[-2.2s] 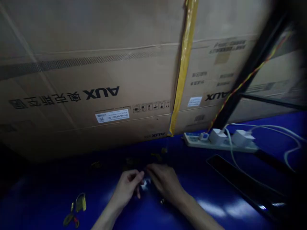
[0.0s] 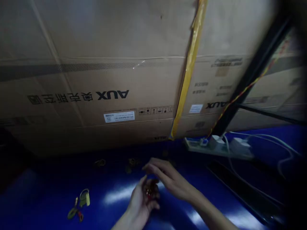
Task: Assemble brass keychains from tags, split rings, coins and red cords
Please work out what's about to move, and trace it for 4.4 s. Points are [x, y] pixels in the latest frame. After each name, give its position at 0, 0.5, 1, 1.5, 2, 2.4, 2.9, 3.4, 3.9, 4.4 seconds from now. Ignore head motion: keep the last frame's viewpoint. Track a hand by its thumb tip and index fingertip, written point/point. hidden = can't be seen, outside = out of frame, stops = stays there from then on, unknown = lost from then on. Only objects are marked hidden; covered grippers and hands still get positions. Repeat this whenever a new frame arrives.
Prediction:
brass keychain with ring, coin and red cord: [165, 171] [165, 171] [165, 171] [165, 171] [165, 171] [166, 172] [154, 186] [150, 186] [150, 185] [149, 183]
metal split ring: [149, 191] [140, 206] [130, 222] [128, 218] [128, 214] [128, 215] stops
brass coin on red cord: [149, 195] [142, 205] [133, 217] outside hidden hidden hidden [126, 228] stops
wide brass tag: [169, 161] [169, 161] [174, 161] [145, 202] [131, 212] stops
left hand: [149, 174]/[157, 182] [141, 207]/[141, 211] [130, 223]/[135, 207] outside/[123, 218] outside/[129, 209] [160, 176]/[161, 173] [155, 182]/[152, 189] [145, 181]/[145, 186] [144, 182]/[144, 188] [146, 184]/[144, 191]
right hand: [151, 164]/[145, 173] [173, 163]/[172, 164] [178, 159]/[176, 161] [149, 196]/[149, 203] [171, 166]/[168, 162] [167, 156]/[164, 156] [157, 182]/[154, 187] [150, 180]/[150, 193] [148, 175]/[148, 191] [149, 184]/[153, 188]

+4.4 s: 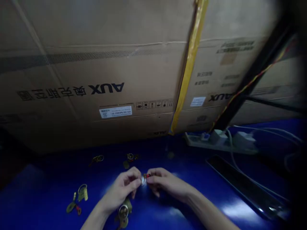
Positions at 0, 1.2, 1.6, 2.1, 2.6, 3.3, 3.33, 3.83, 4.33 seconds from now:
brass keychain with ring, coin and red cord: [145, 179] [144, 182] [144, 177] [149, 173] [146, 174] [148, 175] [148, 174] [157, 175] [147, 184]
left hand: [142, 180]/[140, 187] [143, 179]/[142, 187] [144, 178]/[142, 186] [145, 181]/[147, 181] [144, 184]/[148, 184] [147, 183]/[149, 185] [146, 182]/[148, 185] [146, 180]/[145, 177] [149, 186]/[148, 178]
right hand: [147, 180]/[150, 184] [145, 184]/[145, 191] [146, 176]/[147, 181] [149, 167]/[147, 174] [147, 170]/[146, 177] [149, 170]/[147, 177] [149, 172]/[147, 177] [158, 160]/[155, 169] [148, 171]/[144, 182]

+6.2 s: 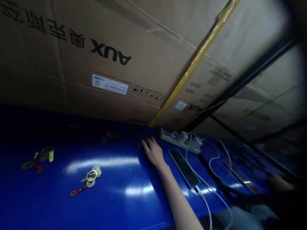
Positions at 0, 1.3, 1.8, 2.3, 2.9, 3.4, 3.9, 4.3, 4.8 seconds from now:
metal split ring: [92, 176] [92, 176] [92, 176] [96, 170] [101, 159] [99, 148] [107, 148] [113, 148] [116, 139]
brass coin on red cord: [86, 187] [86, 187] [86, 187] [86, 187] [86, 187] [86, 187] [100, 165] [115, 150] [121, 139]
right hand: [143, 142]/[142, 143] [143, 140]/[142, 139] [139, 145]/[137, 143] [124, 160]/[121, 161] [103, 161]/[100, 161] [104, 152]/[102, 151] [105, 161]/[103, 161] [114, 143]/[115, 145] [120, 140]/[120, 141]

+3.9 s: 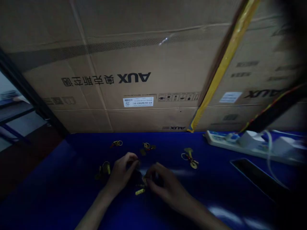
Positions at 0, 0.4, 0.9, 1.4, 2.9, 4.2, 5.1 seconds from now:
metal split ring: [148, 164] [154, 163] [154, 154] [152, 158] [152, 169] [149, 162] [142, 155]
brass coin on red cord: [145, 181] [156, 165] [159, 153] [155, 157] hidden hidden [148, 159]
left hand: [137, 160]/[138, 160] [151, 161]/[153, 163] [149, 157]/[152, 157] [147, 159]/[151, 159] [149, 165]/[151, 166] [148, 162]/[149, 164] [139, 153]/[141, 155]
right hand: [149, 178]/[148, 178] [154, 158]/[155, 160] [159, 154]/[159, 155] [160, 158]/[157, 158] [157, 160]/[158, 159] [152, 162]/[151, 161] [151, 188]/[151, 186]

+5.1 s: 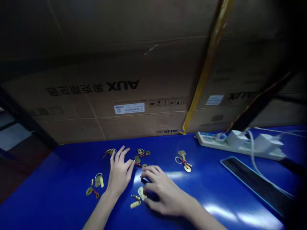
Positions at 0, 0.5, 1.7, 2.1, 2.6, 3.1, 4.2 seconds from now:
metal split ring: [136, 162] [138, 163] hidden [137, 163] [143, 167] stops
brass coin on red cord: [142, 166] [143, 167] hidden [143, 165] [146, 167] [148, 169] hidden
brass gourd charm: [136, 197] [136, 197] [136, 197] [140, 188] [144, 178] [147, 169] hidden
wide brass tag: [142, 193] hidden hidden [139, 167] [145, 172] stops
narrow brass tag: [135, 204] [135, 204] [135, 204] [135, 204] [135, 204] [135, 204] [148, 180]
left hand: [133, 161]/[135, 163] [135, 162]/[137, 164] [140, 165]/[142, 165] [135, 162]/[137, 163] [142, 167]/[144, 168] stops
right hand: [146, 198]/[145, 196] [147, 187]/[146, 188] [151, 169]/[147, 167] [135, 196]/[138, 195] [149, 168]/[148, 167] [150, 169]/[148, 167] [148, 177]/[147, 178]

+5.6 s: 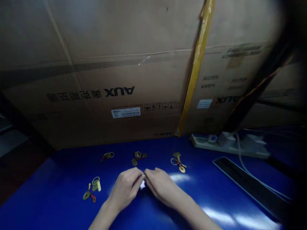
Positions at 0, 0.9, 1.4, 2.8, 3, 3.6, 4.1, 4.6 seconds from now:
metal split ring: [144, 175] [142, 175] [120, 173] [69, 198] stops
brass coin on red cord: hidden hidden [123, 178] [53, 222] stops
wide brass tag: hidden hidden [122, 180] [59, 201] stops
metal split ring: [96, 181] [96, 181] hidden [155, 181] [154, 178] [150, 181] [132, 164] [140, 172]
brass coin on red cord: [88, 196] [88, 196] hidden hidden [144, 191] [145, 190] [145, 190] hidden
narrow brass tag: [99, 185] [99, 185] hidden [159, 191] [158, 195] [158, 195] hidden hidden
brass gourd charm: [90, 187] [90, 187] [90, 187] [90, 187] [90, 187] [123, 184] [148, 181] hidden
left hand: [143, 175]/[144, 182] [140, 174]/[140, 180] [117, 172]/[114, 184] [158, 194]/[159, 175] [148, 187]/[149, 170] [147, 182]/[153, 181] [129, 165]/[132, 166] [136, 173]/[139, 174]
right hand: [146, 178]/[146, 181] [144, 180]/[146, 184] [144, 178]/[143, 179] [165, 178]/[165, 178] [160, 179]/[156, 174] [153, 175]/[154, 181] [149, 194]/[146, 198] [150, 174]/[148, 173]

